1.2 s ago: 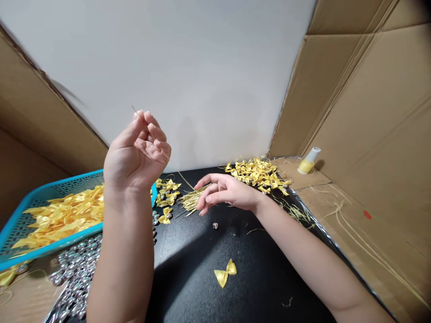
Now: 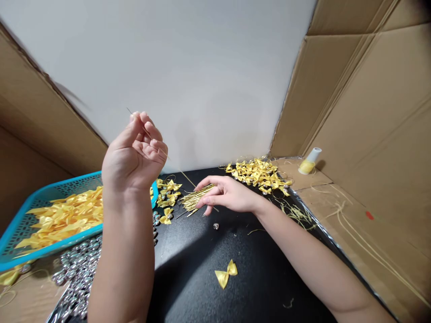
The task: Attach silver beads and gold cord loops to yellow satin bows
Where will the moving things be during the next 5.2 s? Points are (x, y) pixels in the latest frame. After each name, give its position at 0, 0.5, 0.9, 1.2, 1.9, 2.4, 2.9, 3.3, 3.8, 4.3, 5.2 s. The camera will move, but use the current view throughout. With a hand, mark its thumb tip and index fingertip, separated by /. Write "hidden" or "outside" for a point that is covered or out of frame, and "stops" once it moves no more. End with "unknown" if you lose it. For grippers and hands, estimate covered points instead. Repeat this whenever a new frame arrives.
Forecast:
sewing needle: (130, 112) (133, 112) (143, 112) (148, 114) (153, 115) (150, 114) (155, 116) (152, 115) (153, 114) (150, 114) (139, 111)
left hand: (138, 120)/(133, 117) (143, 120)/(134, 118) (151, 122)/(144, 119) (155, 123)/(147, 119) (159, 124)/(152, 121) (157, 122)/(153, 120) (161, 119)/(155, 120) (160, 119)/(154, 120) (162, 119)/(156, 120) (159, 118)/(152, 120) (150, 116)/(139, 116)
right hand: (202, 203)/(197, 194) (202, 208)/(195, 194) (196, 198)/(193, 197) (196, 196)/(192, 197) (192, 197)/(192, 197) (198, 198)/(197, 199) (195, 200)/(199, 190) (210, 183)/(206, 184) (199, 195)/(197, 199) (202, 197)/(200, 202) (204, 204)/(202, 210)

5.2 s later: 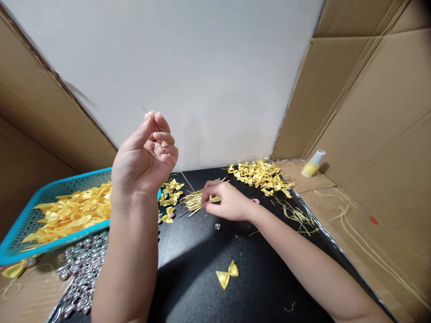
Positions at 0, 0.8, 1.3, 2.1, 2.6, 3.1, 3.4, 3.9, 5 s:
sewing needle: (145, 110) (147, 111) (167, 116) (157, 113) (155, 113) (172, 117) (150, 112) (193, 126) (164, 115)
long yellow thread: (186, 179) (186, 180) (191, 178) (190, 178) (188, 178) (193, 173) (187, 179) (203, 175) (204, 173)
left hand: (156, 116)/(146, 116) (156, 116)/(144, 116) (175, 122)/(169, 121) (168, 118)/(160, 120) (165, 116)/(156, 118) (178, 121)/(174, 125) (161, 116)/(156, 120) (200, 133)/(198, 137) (172, 121)/(168, 123)
right hand: (206, 204)/(204, 210) (210, 205)/(205, 207) (197, 193)/(196, 195) (201, 196)/(202, 202) (203, 199)/(200, 197) (197, 186)/(198, 193) (208, 210)/(213, 219) (212, 174)/(213, 166) (313, 213)/(297, 213)

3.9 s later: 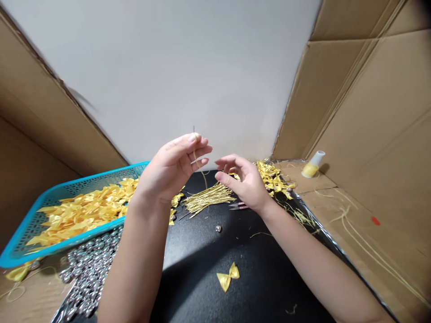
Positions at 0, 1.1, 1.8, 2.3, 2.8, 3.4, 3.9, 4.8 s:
sewing needle: (194, 130) (166, 120) (227, 146) (185, 124) (137, 111) (134, 110) (184, 120) (164, 112)
long yellow thread: (204, 178) (205, 175) (204, 178) (204, 179) (191, 183) (194, 182) (204, 187) (197, 186)
left hand: (201, 137)/(199, 141) (174, 125)/(170, 127) (232, 152)/(230, 156) (194, 127)/(189, 131) (143, 117)/(142, 101) (142, 117)/(139, 118) (188, 126)/(188, 124) (171, 118)/(170, 119)
right hand: (212, 176)/(214, 168) (311, 214)/(296, 215) (218, 165)/(209, 165) (211, 213)/(213, 218) (213, 219)/(210, 220) (226, 231)/(224, 226) (242, 248)/(242, 250) (212, 217)/(211, 220)

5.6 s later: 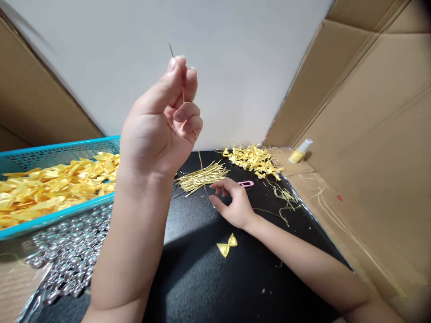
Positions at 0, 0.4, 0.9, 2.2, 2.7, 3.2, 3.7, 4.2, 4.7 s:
sewing needle: (172, 51) (169, 51) (148, 46) (133, 45) hidden hidden hidden hidden hidden
long yellow thread: (200, 159) (198, 158) (191, 158) (184, 139) (251, 172) (373, 232) outside hidden outside
left hand: (178, 66)/(180, 63) (179, 63)/(184, 54) (157, 58)/(165, 50) (139, 56)/(144, 53) unknown
right hand: (211, 196)/(211, 192) (206, 195)/(206, 198) (209, 203)/(211, 208) (187, 159)/(184, 164) (206, 131)/(217, 102) (278, 165)/(272, 149) (321, 202)/(300, 199) (361, 211)/(324, 200) outside

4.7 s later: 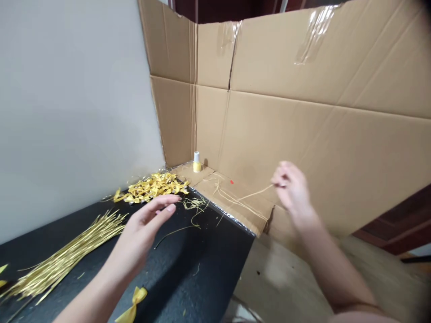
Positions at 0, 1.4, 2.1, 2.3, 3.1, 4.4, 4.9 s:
long yellow thread: (255, 193) hidden (243, 206) stops
second yellow thread: hidden hidden hidden (199, 202) (200, 200) hidden outside
left hand: (175, 205)/(176, 200) (163, 199)/(163, 200) (158, 196)/(159, 198) (155, 197)/(156, 196) (154, 195)/(155, 196) (223, 233)/(219, 230) (142, 258)/(143, 246)

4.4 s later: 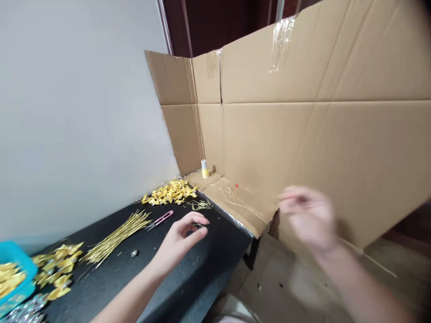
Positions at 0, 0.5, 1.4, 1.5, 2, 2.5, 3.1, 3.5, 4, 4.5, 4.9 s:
second yellow thread: hidden (184, 267) (100, 272) (98, 279) (82, 322) (114, 312) (100, 305) (100, 272) (97, 231) (95, 236) (95, 238)
pink thread snips: (160, 220) (160, 220) (160, 220) (160, 220) (160, 220) (160, 220) (160, 220) (158, 223) (131, 202) (129, 206) (127, 205)
left hand: (205, 227)/(205, 225) (141, 237)/(145, 231) outside outside outside (123, 281)/(129, 286) (119, 269)/(131, 273) (107, 257)/(123, 261) (90, 218)/(106, 223) stops
right hand: (251, 206)/(248, 207) (140, 236)/(131, 234) (163, 257)/(167, 262) (162, 259)/(164, 263) (150, 273)/(147, 281) (138, 265)/(134, 267) (160, 229)/(157, 223) (160, 222)/(163, 220) (127, 201)/(131, 205) (124, 204)/(132, 210) (123, 204)/(131, 209)

